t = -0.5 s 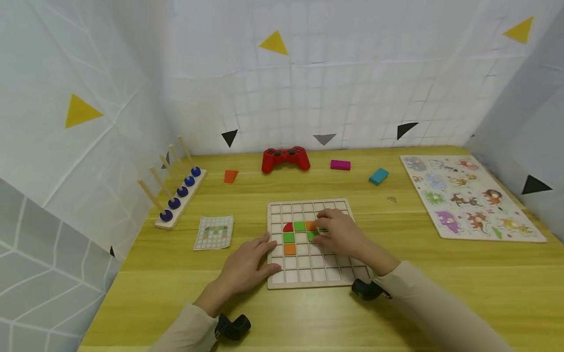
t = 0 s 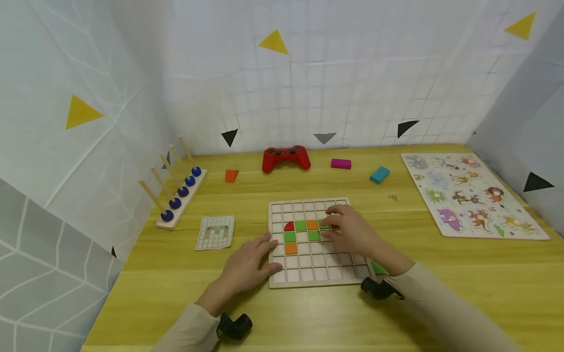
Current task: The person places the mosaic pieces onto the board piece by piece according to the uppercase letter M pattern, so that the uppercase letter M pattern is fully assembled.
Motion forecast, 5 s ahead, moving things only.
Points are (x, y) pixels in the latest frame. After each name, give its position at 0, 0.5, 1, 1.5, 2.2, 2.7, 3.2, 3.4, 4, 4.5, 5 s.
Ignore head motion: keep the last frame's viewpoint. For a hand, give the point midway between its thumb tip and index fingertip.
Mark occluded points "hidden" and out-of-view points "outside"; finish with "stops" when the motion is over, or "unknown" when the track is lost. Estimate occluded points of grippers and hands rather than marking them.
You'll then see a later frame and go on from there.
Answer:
green square mosaic tile: (379, 268) (379, 268) (379, 268) (382, 263) (382, 261) (382, 256) (357, 234) (354, 233) (342, 234) stops
orange square mosaic tile: hidden (378, 255) (376, 255) (383, 250) (393, 258) stops
right hand: (329, 232) (380, 258) (382, 269) (386, 267) (391, 265) (391, 261) (366, 236) (363, 234) (351, 235) (347, 236) (391, 249)

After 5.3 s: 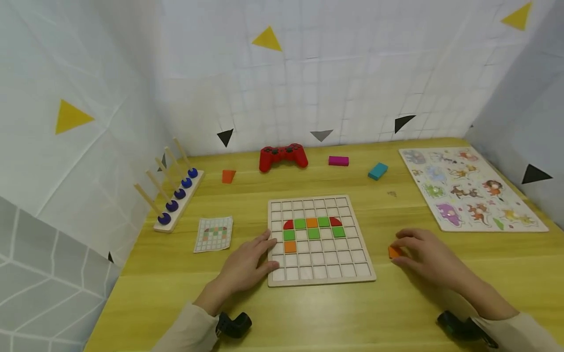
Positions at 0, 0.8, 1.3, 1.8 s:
orange square mosaic tile: (395, 252) (344, 243) stops
right hand: (398, 255) (349, 246) (348, 242) (353, 238)

